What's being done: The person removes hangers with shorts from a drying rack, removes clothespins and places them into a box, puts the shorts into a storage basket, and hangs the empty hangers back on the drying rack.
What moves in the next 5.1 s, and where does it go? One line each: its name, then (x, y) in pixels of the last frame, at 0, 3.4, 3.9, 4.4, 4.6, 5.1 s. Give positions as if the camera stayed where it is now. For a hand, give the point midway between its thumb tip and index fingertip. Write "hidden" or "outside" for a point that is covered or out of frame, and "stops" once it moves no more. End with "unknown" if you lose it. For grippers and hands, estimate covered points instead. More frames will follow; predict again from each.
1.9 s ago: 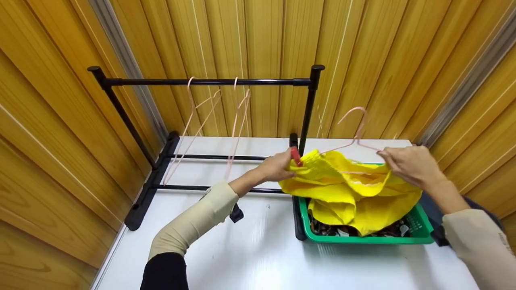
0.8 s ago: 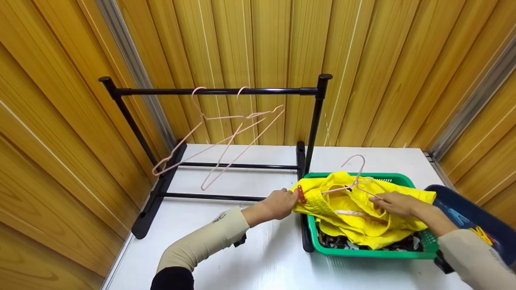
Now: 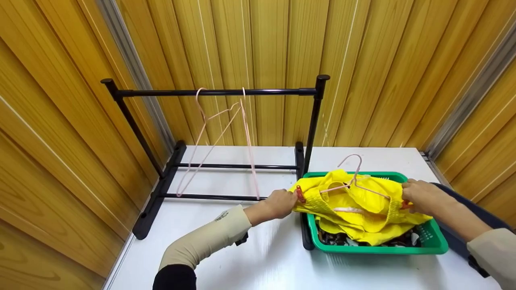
red clothespin: (406, 205) hidden hidden (481, 231) stops

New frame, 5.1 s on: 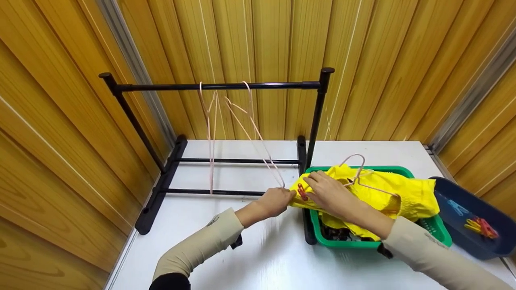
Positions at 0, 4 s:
left hand: (292, 203) (308, 197)
right hand: (309, 192) (439, 178)

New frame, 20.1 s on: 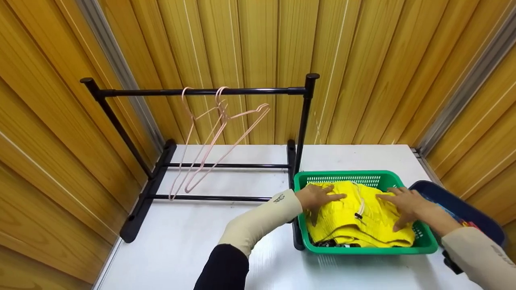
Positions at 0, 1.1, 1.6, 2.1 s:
left hand: (335, 208) (335, 207) (333, 204) (304, 170)
right hand: (388, 215) (381, 226) (384, 225) (380, 201)

